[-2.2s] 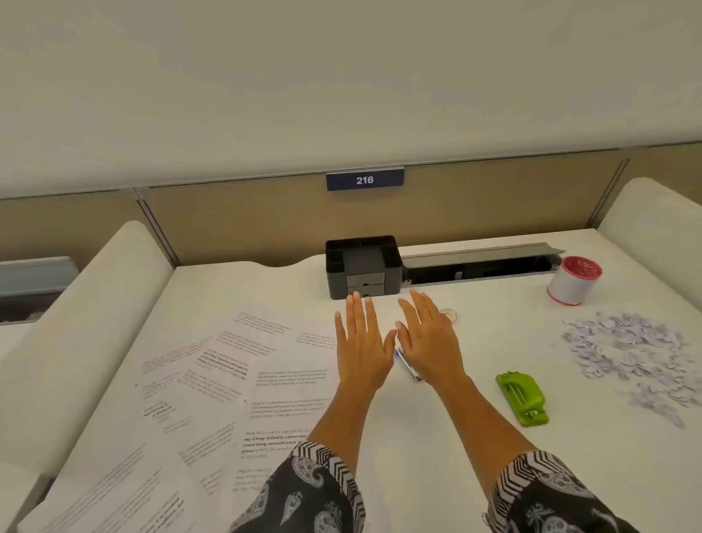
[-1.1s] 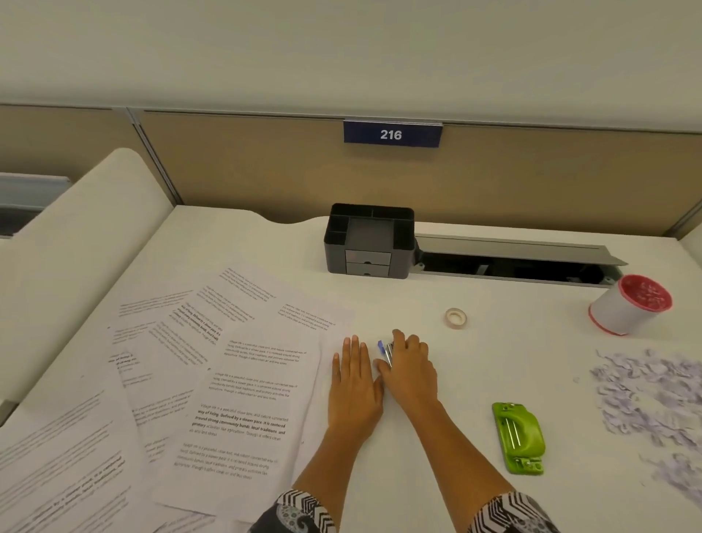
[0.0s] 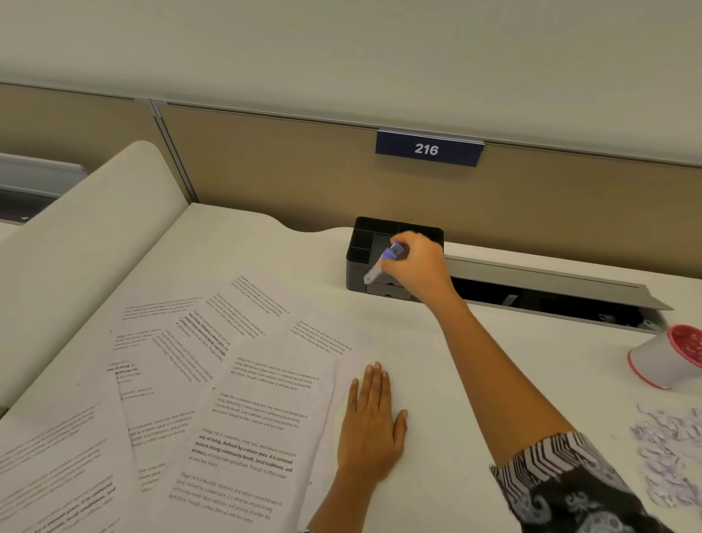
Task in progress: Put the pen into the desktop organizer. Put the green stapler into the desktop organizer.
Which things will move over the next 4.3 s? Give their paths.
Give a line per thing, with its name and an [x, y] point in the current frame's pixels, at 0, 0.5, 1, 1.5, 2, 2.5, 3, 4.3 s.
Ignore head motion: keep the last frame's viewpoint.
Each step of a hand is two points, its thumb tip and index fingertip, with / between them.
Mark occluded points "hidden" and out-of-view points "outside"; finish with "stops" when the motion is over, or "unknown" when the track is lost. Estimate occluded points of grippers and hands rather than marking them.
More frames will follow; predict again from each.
bunch of blue-capped pens: [384, 262] [363, 244] [354, 252] stops
green stapler (hole punch): [550, 497] [550, 497] [550, 497] [550, 497] [550, 497] [550, 497] hidden [459, 364]
left hand: [401, 412]/[381, 375] [404, 411]/[382, 376] [402, 410]/[382, 374] [402, 412]/[381, 375] [399, 409]/[380, 372] [405, 410]/[380, 369] [466, 452]/[445, 406] [465, 365]/[438, 352]
right hand: [385, 261]/[390, 246] [361, 245]/[364, 231] [353, 256]/[356, 251] [362, 260]/[358, 244] [384, 280]/[383, 267] [421, 375]/[420, 359] [524, 454]/[532, 439] [462, 356]/[470, 340]

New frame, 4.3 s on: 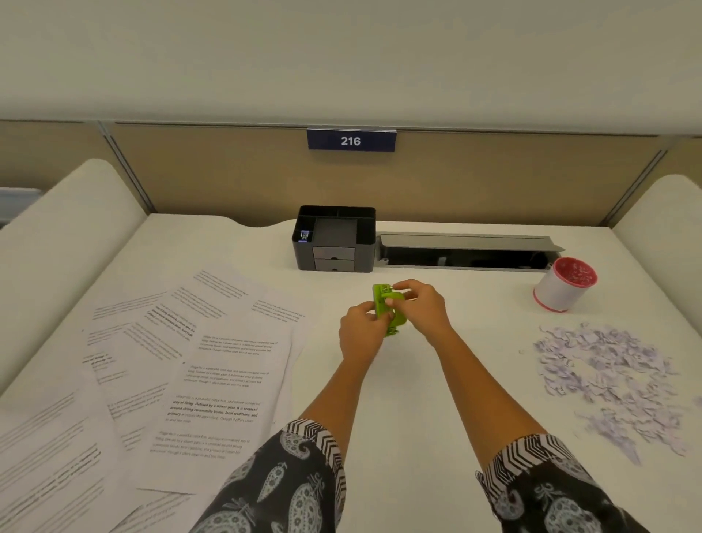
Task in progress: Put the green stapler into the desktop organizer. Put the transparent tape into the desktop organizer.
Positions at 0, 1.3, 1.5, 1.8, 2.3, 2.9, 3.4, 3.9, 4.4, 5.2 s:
green stapler (hole punch): [388, 307] [367, 215] [366, 214] [363, 221] [361, 230] stops
roll of transparent tape: [413, 302] [413, 302] [413, 302] [413, 302] [413, 302] [413, 302] [413, 302] [409, 303] [362, 255] [336, 234]
left hand: [391, 305]/[373, 302] [362, 220]/[362, 212] [357, 219]/[363, 212] [354, 221]/[362, 215] [352, 224]/[355, 225] [347, 229]/[351, 223] [364, 311]/[360, 293] [372, 318]/[362, 296] stops
right hand: [387, 298]/[394, 286] [361, 197]/[373, 202] [359, 195]/[372, 201] [353, 210]/[368, 212] [362, 222]/[369, 224] [385, 229]/[380, 223] [403, 285]/[411, 280] [407, 311]/[409, 290] [358, 262]/[368, 241] [333, 238]/[340, 222]

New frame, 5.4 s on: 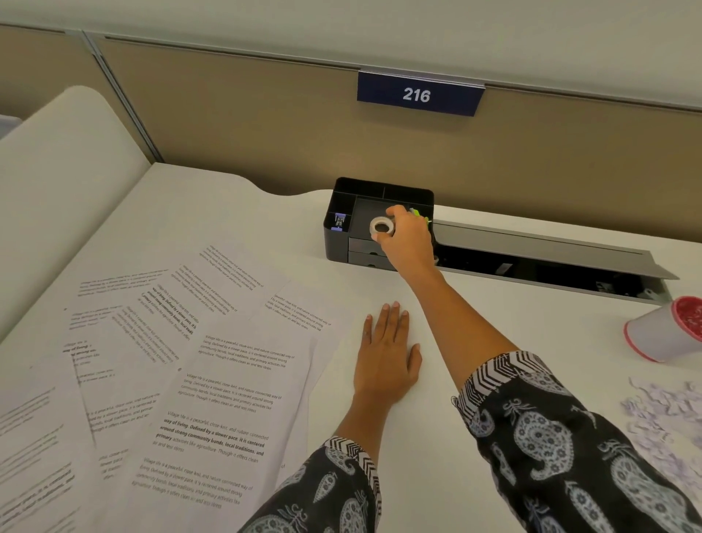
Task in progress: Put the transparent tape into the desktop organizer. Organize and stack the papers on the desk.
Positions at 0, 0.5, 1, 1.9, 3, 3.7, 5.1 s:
printed paper sheet: [216, 426] [216, 426] [216, 426] [218, 442] [212, 430] [108, 435] outside
printed paper sheet: [44, 453] [44, 453] [44, 453] [44, 453] [44, 453] [25, 476] [40, 497]
left hand: [416, 343]/[402, 312] [416, 342]/[401, 310] [373, 361]/[367, 327] [169, 418]/[156, 386] [173, 423]/[151, 389] [3, 442]/[7, 423] outside
right hand: [376, 232]/[389, 211] [399, 262]/[405, 244] [396, 341]/[403, 324] [273, 421]/[297, 399] [250, 415]/[249, 404] [150, 415]/[162, 385] [21, 453]/[51, 441]

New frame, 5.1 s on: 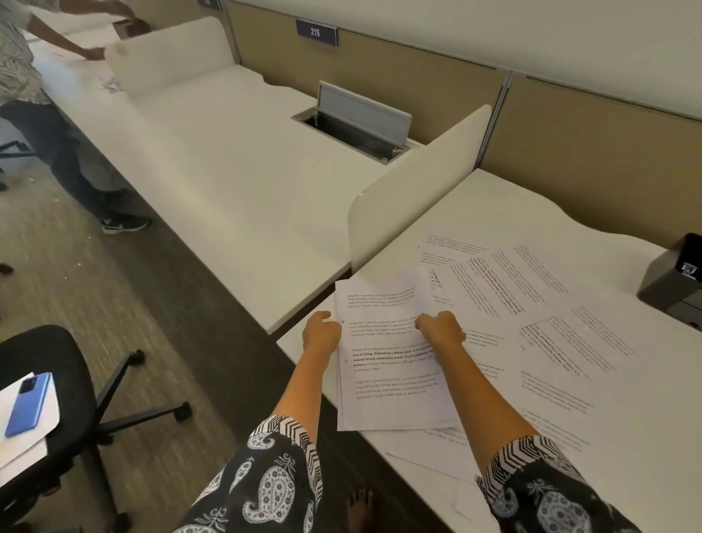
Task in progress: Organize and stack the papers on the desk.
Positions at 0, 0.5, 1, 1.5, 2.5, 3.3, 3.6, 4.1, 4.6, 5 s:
printed paper sheet: [389, 352] [396, 309] [407, 268] [438, 260] [480, 252] [487, 258] [482, 262] [470, 265] [456, 243] [472, 254]
printed paper sheet: [450, 423] [450, 423] [450, 423] [450, 423] [458, 402] [518, 428] [541, 468] [527, 465] [524, 460] [534, 463]
left hand: [334, 328]/[328, 313] [351, 296]/[357, 291] [354, 261]/[361, 255] [390, 258]/[404, 254] [437, 263]/[443, 255] [444, 265]/[452, 260] [440, 261]/[450, 258] [429, 251]/[438, 253] [419, 234]/[427, 233] [433, 242]/[442, 244]
right hand: [420, 322]/[427, 325] [437, 299]/[433, 286] [450, 269]/[450, 250] [467, 280]/[466, 265] [487, 384]/[531, 385] [570, 424]/[586, 443] [608, 474]/[643, 489] [573, 471]/[633, 503] [566, 467]/[603, 487] [565, 461]/[593, 482]

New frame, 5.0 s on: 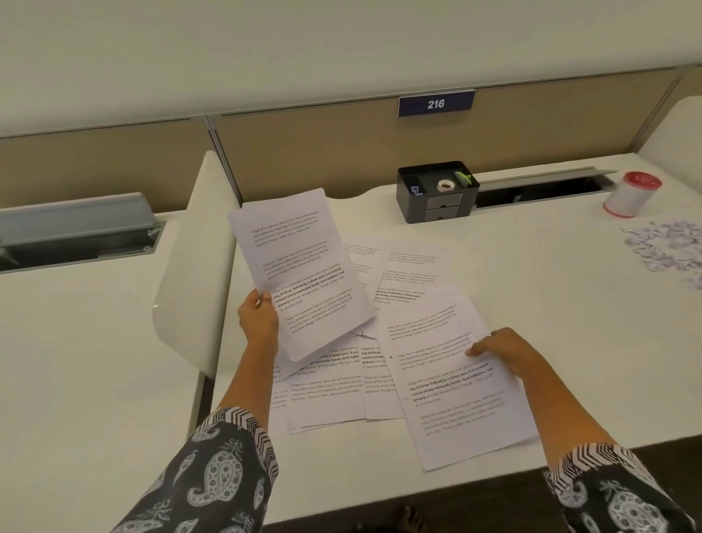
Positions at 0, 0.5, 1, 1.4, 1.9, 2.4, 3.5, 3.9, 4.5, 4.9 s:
printed paper sheet: [303, 277] [316, 278] [352, 281] hidden hidden hidden hidden hidden hidden hidden
printed paper sheet: [455, 377] [470, 307] [433, 275] [425, 288] [481, 292] [573, 256] [524, 267] [485, 268] [514, 267] [541, 275]
printed paper sheet: [362, 269] [362, 269] [362, 269] [362, 269] [362, 269] [362, 269] [362, 269] [362, 269] [335, 276] [337, 275]
left hand: [266, 292]/[274, 288] [280, 292]/[286, 287] [341, 286]/[348, 281] [376, 292]/[383, 286] [425, 275]/[430, 273] [495, 251]/[502, 248] [452, 269]/[456, 265] [418, 276]/[425, 275] [381, 302]/[351, 293] [376, 305]/[356, 297]
right hand: [465, 358]/[483, 352] [506, 297]/[506, 290] [467, 267]/[465, 257] [461, 280]/[460, 271] [519, 292]/[516, 279] [607, 280]/[612, 262] [550, 287]/[542, 274] [516, 284]/[507, 273] [538, 296]/[539, 283] [564, 306]/[568, 293]

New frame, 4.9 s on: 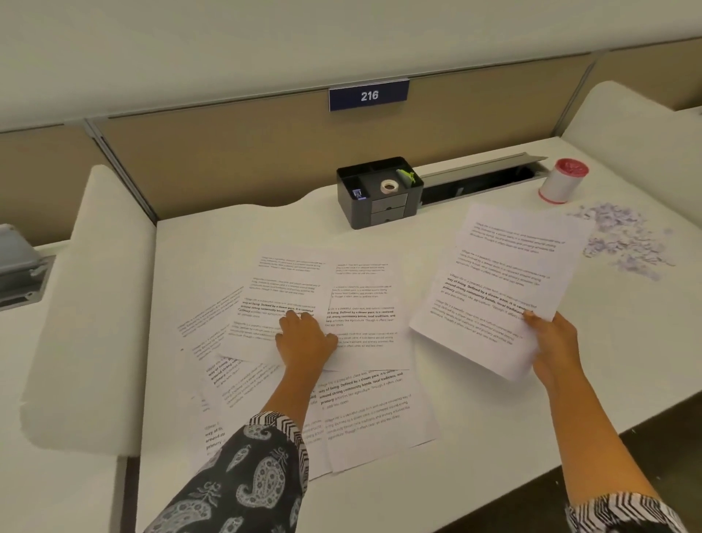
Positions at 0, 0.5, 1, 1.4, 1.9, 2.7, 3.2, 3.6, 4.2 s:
printed paper sheet: [499, 290] [488, 287] [502, 288] [519, 289] [515, 288] [509, 282] [489, 273] [491, 274] [496, 263]
printed paper sheet: [280, 307] [281, 307] [318, 305] [363, 299] [368, 310] [372, 309] [355, 313] [361, 322] [365, 325]
printed paper sheet: [366, 311] [366, 311] [366, 311] [366, 311] [366, 311] [366, 311] [358, 342] [352, 367] hidden
left hand: [329, 333]/[305, 325] [318, 329]/[309, 330] [355, 318]/[355, 311] [394, 329]/[398, 327] [418, 305]/[399, 312] [339, 299]/[330, 301] [331, 315]/[309, 309] [332, 310]/[314, 296] [335, 308]/[323, 302]
right hand: [521, 316]/[523, 300] [510, 310]/[512, 293] [525, 312]/[527, 296] [547, 312]/[548, 295] [540, 310]/[541, 295] [531, 301]/[532, 288] [510, 293]/[511, 279] [514, 294]/[514, 279] [518, 286]/[519, 271]

